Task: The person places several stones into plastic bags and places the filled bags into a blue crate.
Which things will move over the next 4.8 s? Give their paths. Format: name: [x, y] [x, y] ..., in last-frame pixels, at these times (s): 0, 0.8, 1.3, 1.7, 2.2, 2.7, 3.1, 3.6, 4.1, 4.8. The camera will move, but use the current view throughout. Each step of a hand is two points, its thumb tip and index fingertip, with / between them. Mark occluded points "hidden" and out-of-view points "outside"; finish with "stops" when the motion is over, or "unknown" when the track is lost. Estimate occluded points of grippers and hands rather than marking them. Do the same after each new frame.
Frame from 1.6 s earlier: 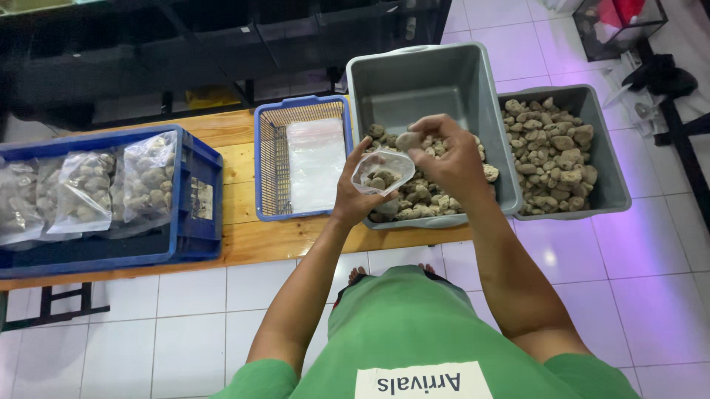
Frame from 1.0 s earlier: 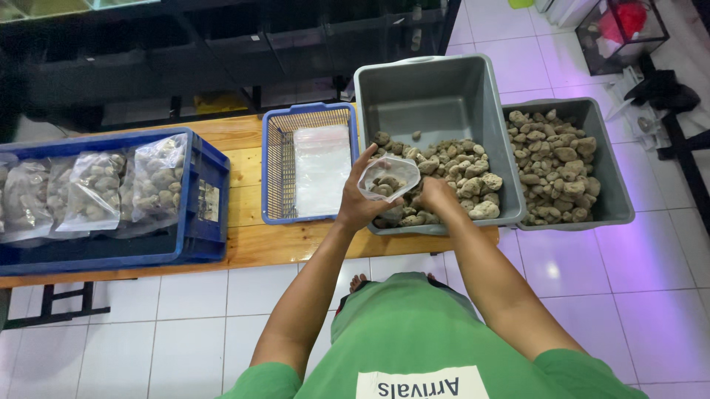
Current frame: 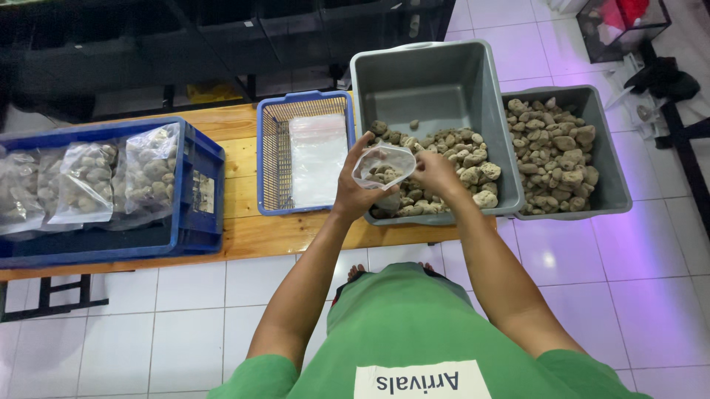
dark gray-brown stone: hidden [409, 137] [388, 172] [383, 174] [384, 173] [384, 173] hidden hidden hidden hidden
right hand: [406, 176]/[411, 173] [410, 155]/[416, 133] [411, 177]/[417, 175] [406, 187]/[416, 192] [427, 141]/[417, 145] [402, 204]/[415, 200] [424, 141]/[432, 139] [421, 136]/[424, 140] [399, 192]/[403, 191] [424, 168]/[409, 167]

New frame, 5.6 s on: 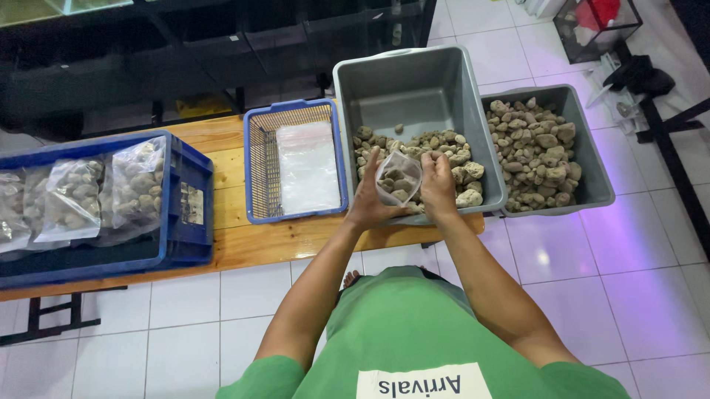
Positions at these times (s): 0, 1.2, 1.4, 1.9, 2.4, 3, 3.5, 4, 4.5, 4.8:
clear zip bag of stones: [397, 181] [388, 182] [389, 181] [394, 181] [396, 181] [395, 182] [395, 180] [394, 181] [394, 177] [413, 162]
left hand: [415, 214]/[377, 150] [403, 202]/[373, 149] [403, 203]/[373, 151] [409, 213]/[382, 150] [408, 211]/[381, 149] [408, 213]/[383, 151] [406, 213]/[379, 152] [397, 207]/[382, 146] [388, 153]/[388, 151] [381, 158]/[375, 154]
right hand: [428, 160]/[422, 165] [407, 174]/[395, 166] [429, 148]/[425, 148] [427, 202]/[431, 201] [423, 164]/[429, 152] [430, 181]/[433, 186] [434, 167]/[428, 161] [410, 191]/[406, 185] [404, 198]/[407, 195] [448, 161]/[450, 159]

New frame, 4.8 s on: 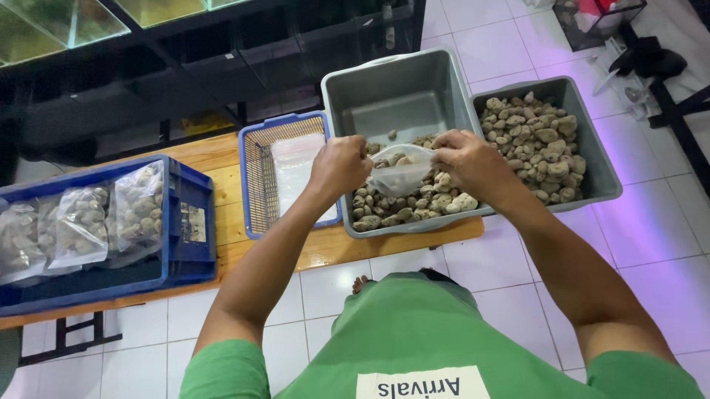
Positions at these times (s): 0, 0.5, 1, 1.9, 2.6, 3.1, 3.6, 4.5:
clear zip bag of stones: [401, 172] [412, 184] [409, 184] [410, 182] [412, 190] stops
left hand: [369, 169]/[364, 166] [391, 184]/[379, 182] [421, 216]/[411, 178] [420, 204]/[408, 170] [410, 190]/[404, 183] [387, 186]/[387, 184] [387, 187]/[384, 195] [393, 187]/[392, 186]
right hand: [435, 169]/[437, 167] [440, 175]/[443, 178] [432, 174]/[434, 178] [426, 205]/[414, 158] [417, 189]/[415, 183] [443, 171]/[443, 172] [435, 170]/[434, 171] [426, 182]/[428, 178]

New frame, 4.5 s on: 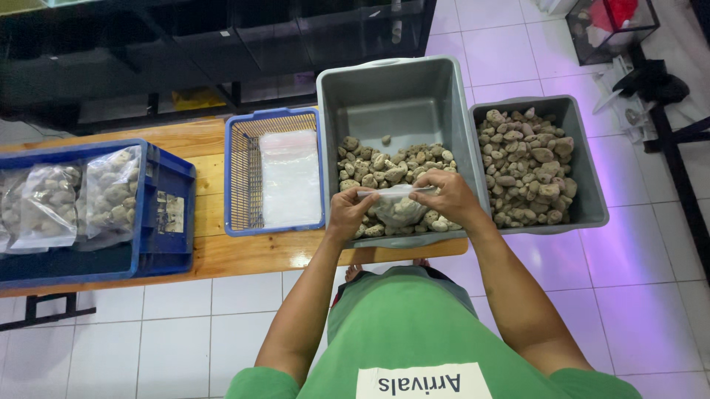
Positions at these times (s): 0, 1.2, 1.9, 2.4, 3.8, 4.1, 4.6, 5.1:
clear zip bag of stones: [396, 207] [400, 210] [403, 205] [395, 178] [351, 192] [295, 196] [214, 208] [181, 214]
left hand: [379, 199]/[378, 198] [394, 204]/[395, 199] [384, 197]/[386, 193] [405, 218]/[401, 194] [342, 213]/[346, 212] [280, 205]/[293, 207] [207, 237]/[214, 224] [171, 240]/[179, 228]
right hand: [412, 200]/[415, 196] [401, 204]/[408, 201] [411, 195]/[417, 196] [419, 118]/[403, 137] [367, 180]/[359, 172] [295, 190]/[302, 175] [228, 184]/[223, 186] [208, 189]/[192, 189]

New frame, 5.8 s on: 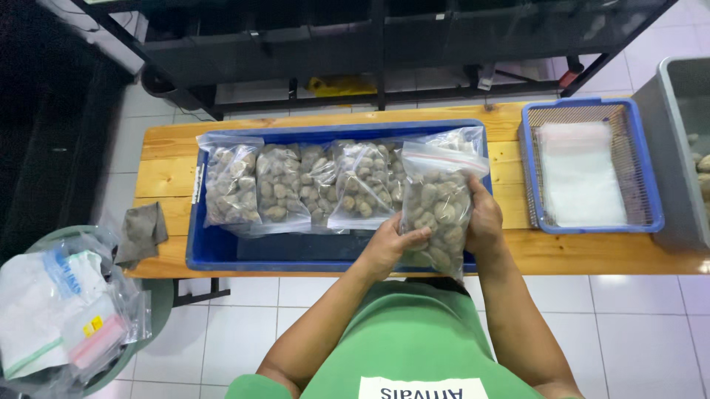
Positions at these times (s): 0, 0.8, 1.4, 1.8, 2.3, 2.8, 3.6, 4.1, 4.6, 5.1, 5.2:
clear zip bag of stones: [438, 209] [406, 184] [387, 180] [384, 180] [385, 179] [389, 177] [396, 179] stops
clear zip bag: [580, 174] [580, 174] [580, 174] [580, 174] [580, 174] [580, 174] [580, 174] [567, 180] [584, 179] [648, 180] [703, 172]
left hand: [433, 237]/[428, 223] [394, 204]/[393, 193] [388, 190]/[384, 185] [378, 215]/[361, 190] [373, 214]/[371, 193] [397, 223]/[395, 196] [561, 202]/[559, 176] [551, 213]/[564, 208] [559, 201]/[554, 203] [655, 163]/[660, 158] outside
right hand: [470, 186]/[452, 179] [435, 148]/[425, 145] [388, 173]/[398, 149] [371, 179]/[379, 153] [371, 174]/[382, 147] [416, 218]/[417, 188] [595, 233]/[569, 192] [575, 206]/[574, 201] [601, 196]/[598, 202] [687, 195]/[668, 196] outside

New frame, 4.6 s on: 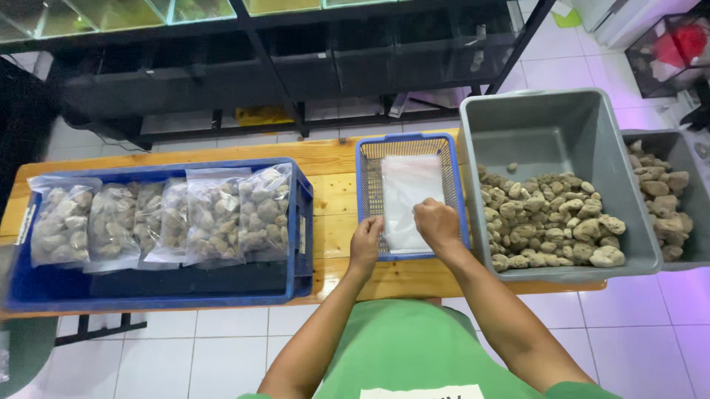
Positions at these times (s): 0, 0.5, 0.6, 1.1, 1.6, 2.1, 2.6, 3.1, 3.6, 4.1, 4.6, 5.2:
clear zip bag: [413, 202] [422, 205] [448, 197] [453, 220] [439, 221] [473, 228] [496, 210] [588, 209] [580, 223] [577, 226] [583, 226] [563, 232]
rough beige stones: hidden hidden hidden hidden hidden hidden hidden hidden [603, 214] [659, 204] [579, 234] [567, 236]
left hand: [382, 224]/[384, 225] [411, 191]/[417, 185] [441, 218]/[454, 210] [438, 252]/[449, 236] [428, 230]/[427, 234] [482, 249]/[480, 253] [518, 252]/[517, 239] [629, 250]/[633, 185] [611, 247]/[583, 188] [602, 256]/[580, 187] [596, 257]/[576, 191] [586, 264]/[559, 197]
right hand: [422, 217]/[422, 223] [442, 218]/[437, 218] [483, 188]/[463, 201] [457, 223]/[456, 226] [444, 242]/[447, 238] [490, 236]/[486, 232] [514, 251]/[521, 235] [620, 246]/[616, 218] [614, 234]/[603, 223] [644, 220]/[645, 195] [633, 227]/[632, 210] [593, 230]/[598, 204]

